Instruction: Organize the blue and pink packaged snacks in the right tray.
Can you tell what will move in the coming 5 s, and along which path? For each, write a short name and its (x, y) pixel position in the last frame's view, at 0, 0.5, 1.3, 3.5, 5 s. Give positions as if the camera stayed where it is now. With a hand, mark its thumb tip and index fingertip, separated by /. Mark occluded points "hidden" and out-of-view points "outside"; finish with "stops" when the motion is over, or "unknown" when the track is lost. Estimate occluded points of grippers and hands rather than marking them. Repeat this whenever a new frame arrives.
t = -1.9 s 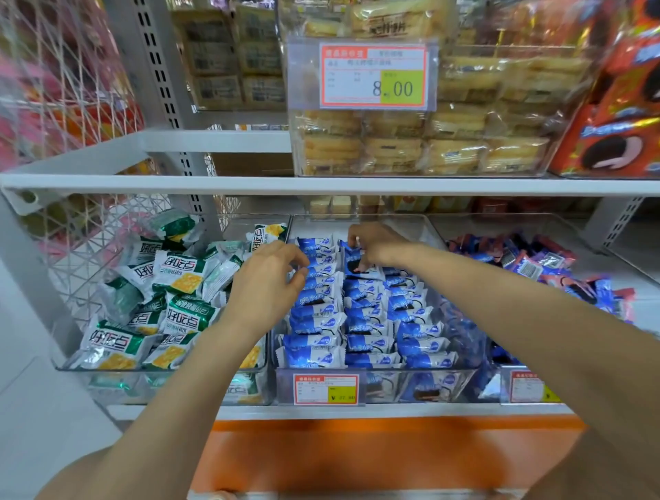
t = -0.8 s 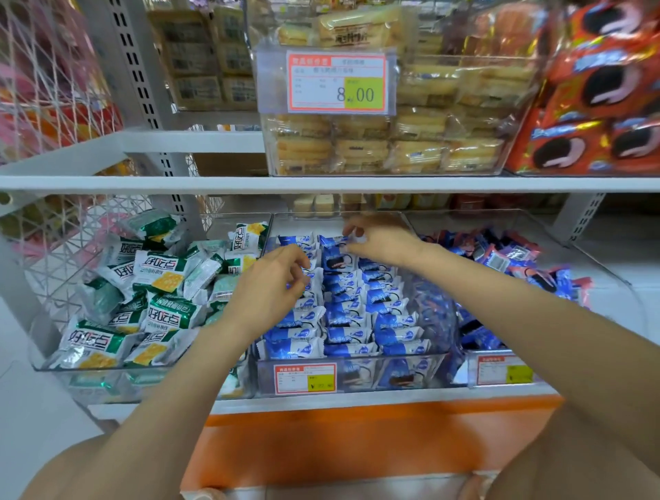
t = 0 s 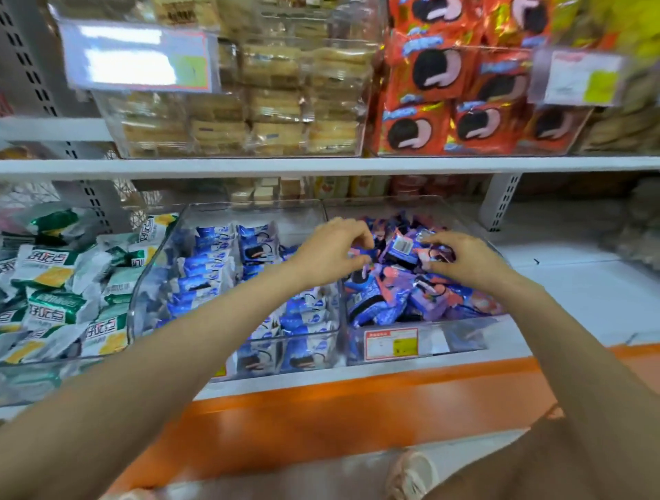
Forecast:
blue and pink snack packet: (400, 250) (402, 250) (428, 238) (417, 226) (423, 227)
left hand: (369, 256)/(369, 245) (369, 284)/(364, 264) (424, 221)/(414, 209) (352, 240)/(353, 229) (364, 238)/(373, 207)
right hand: (425, 269)/(422, 243) (405, 253)/(409, 228) (455, 240)/(455, 240) (426, 232)/(428, 209) (429, 234)/(426, 203)

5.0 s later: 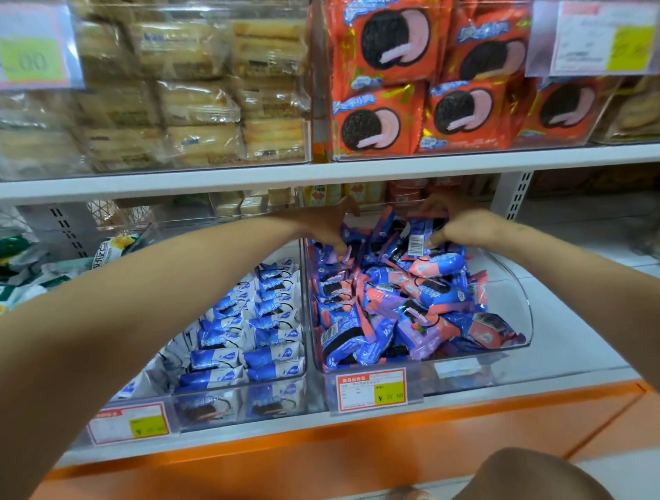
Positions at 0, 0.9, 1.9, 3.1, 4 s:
blue and pink snack packet: (415, 238) (409, 239) (406, 254) (384, 248) (344, 288)
left hand: (345, 254)/(357, 217) (363, 234)/(360, 235) (364, 242)/(361, 207) (397, 236)/(385, 237) (350, 291)/(352, 268)
right hand: (422, 247)/(417, 211) (419, 250)/(412, 223) (427, 268)/(416, 259) (404, 253)/(408, 230) (417, 294)/(412, 284)

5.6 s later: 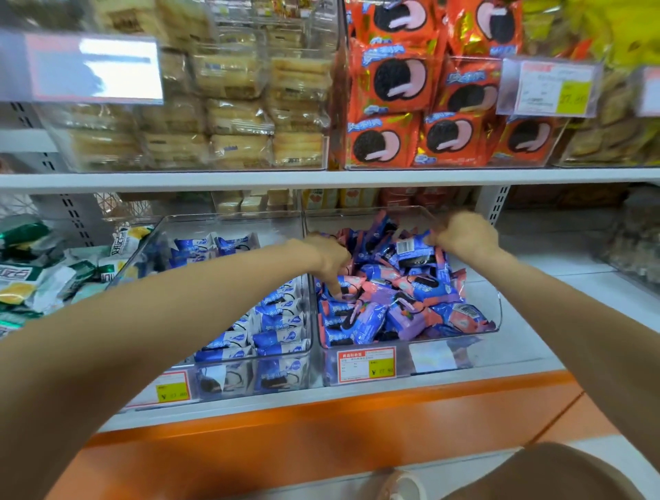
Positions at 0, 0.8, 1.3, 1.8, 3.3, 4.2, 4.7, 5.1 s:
blue and pink snack packet: hidden (372, 294) (390, 268) (388, 272) (393, 285) (345, 309) stops
blue and pink snack packet: hidden hidden hidden hidden hidden (465, 289) (446, 292) (440, 285)
left hand: (345, 293)/(335, 271) (329, 270)/(340, 280) unknown
right hand: (424, 238)/(441, 238) (364, 293)/(388, 272) (386, 271)/(411, 255) (379, 272)/(405, 256) (391, 288)/(393, 272) (464, 265)/(440, 267) (439, 293)/(442, 273) (434, 300)/(442, 273)

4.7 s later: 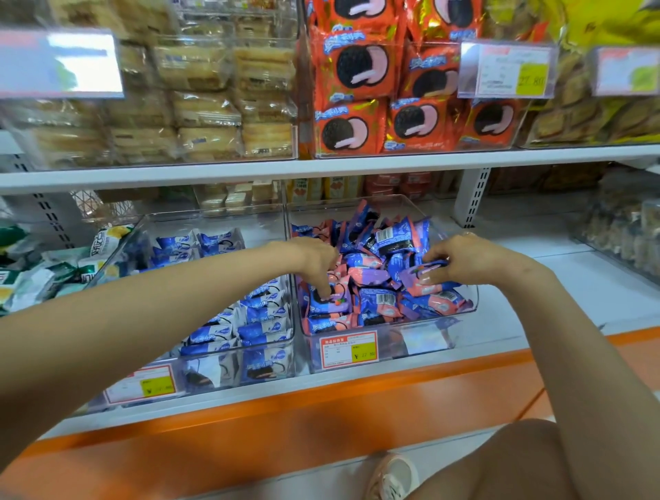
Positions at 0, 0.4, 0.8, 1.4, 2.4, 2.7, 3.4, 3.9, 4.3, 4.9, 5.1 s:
blue and pink snack packet: (425, 276) (418, 269) (398, 258) (367, 266) (330, 309) (330, 308) (328, 316) hidden hidden hidden hidden
blue and pink snack packet: hidden hidden hidden hidden (373, 248) (380, 255) (351, 289) (331, 316) stops
blue and pink snack packet: hidden hidden hidden hidden (433, 299) (433, 299) (433, 299) (425, 300) (425, 296) (426, 275) (430, 286)
left hand: (332, 296)/(328, 271) (331, 298)/(326, 268) (336, 295)/(337, 259) (363, 276)/(371, 240) (331, 311)/(317, 290) (331, 310)/(319, 285) (350, 294)/(347, 277) (334, 320)/(336, 304) (331, 322)/(331, 307) (379, 296)/(365, 281) (380, 306)/(363, 289)
right hand: (418, 278)/(422, 258) (413, 284)/(419, 258) (401, 271)/(395, 242) (381, 246)/(382, 228) (378, 254)/(396, 255) (395, 244)/(394, 249) (393, 268)/(388, 263) (430, 318)/(407, 291) (440, 306)/(408, 287) (444, 266)/(416, 253) (431, 283)/(414, 267)

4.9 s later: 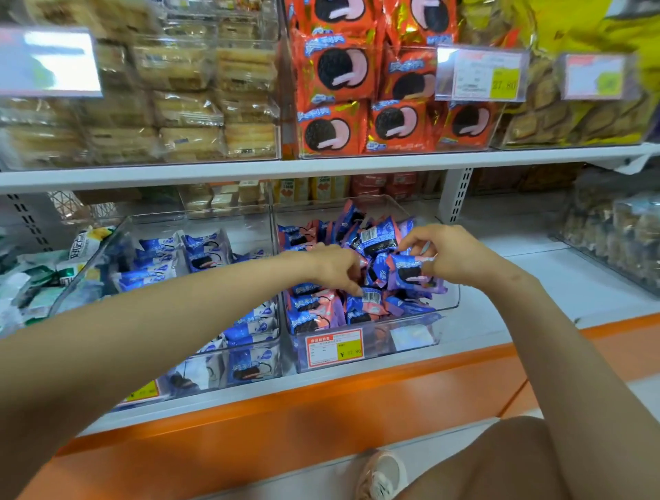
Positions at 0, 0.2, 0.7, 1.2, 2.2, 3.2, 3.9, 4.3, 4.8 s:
blue and pink snack packet: (410, 272) (414, 283) (420, 275) (414, 258) (393, 268) (404, 244) (419, 236) (406, 244) (377, 271)
blue and pink snack packet: (364, 303) (366, 303) (370, 304) (369, 297) (313, 256) (360, 257) (374, 285) (371, 307) (373, 310)
left hand: (365, 294)/(352, 280) (367, 304)/(350, 288) (364, 311)/(366, 293) (366, 287)/(368, 281) (311, 250)/(318, 231) (362, 251)/(355, 246) (366, 279)/(370, 261) (366, 316)/(371, 294) (372, 257)/(360, 242)
right hand: (427, 263)/(400, 252) (416, 280)/(399, 265) (420, 277)/(407, 253) (410, 268)/(405, 242) (394, 260)/(396, 264) (409, 250)/(409, 231) (415, 237)/(427, 226) (411, 252)/(408, 234) (388, 279)/(388, 257)

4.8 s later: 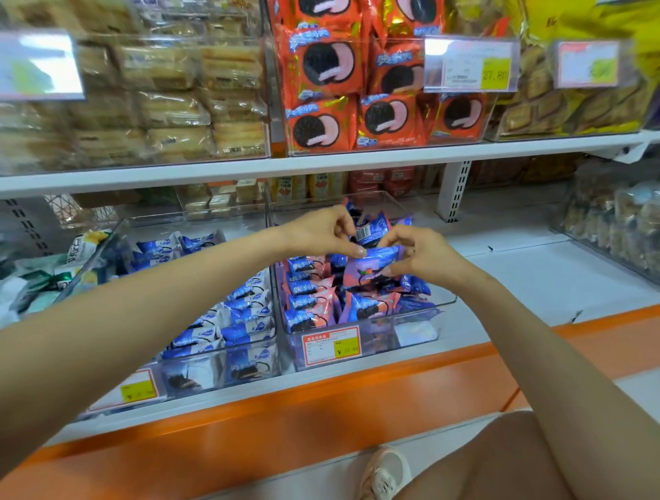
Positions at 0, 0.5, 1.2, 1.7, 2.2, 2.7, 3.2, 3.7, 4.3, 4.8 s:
blue and pink snack packet: (371, 268) (363, 250) (374, 292) (370, 296) (364, 294) stops
blue and pink snack packet: hidden (412, 305) (419, 300) (412, 269) (371, 245) (356, 262) (357, 277) (360, 279) (358, 277) (354, 279)
blue and pink snack packet: hidden hidden hidden hidden hidden hidden (380, 269) (386, 269) (376, 234) (356, 238)
left hand: (367, 254)/(354, 239) (358, 261)/(361, 234) (376, 306)/(357, 288) (363, 316)/(370, 289) (376, 227)/(377, 238) (354, 267)/(349, 255) (353, 280)/(357, 275) (356, 282)/(369, 271) (349, 278)/(350, 266) (351, 237)/(343, 229)
right hand: (384, 276)/(383, 254) (405, 273)/(401, 262) (399, 288)/(398, 286) (427, 247)/(421, 250) (396, 251)/(389, 246) (406, 235)/(397, 233) (386, 258)/(375, 250) (378, 275)/(370, 264) (390, 227)/(396, 231) (380, 231)/(381, 226)

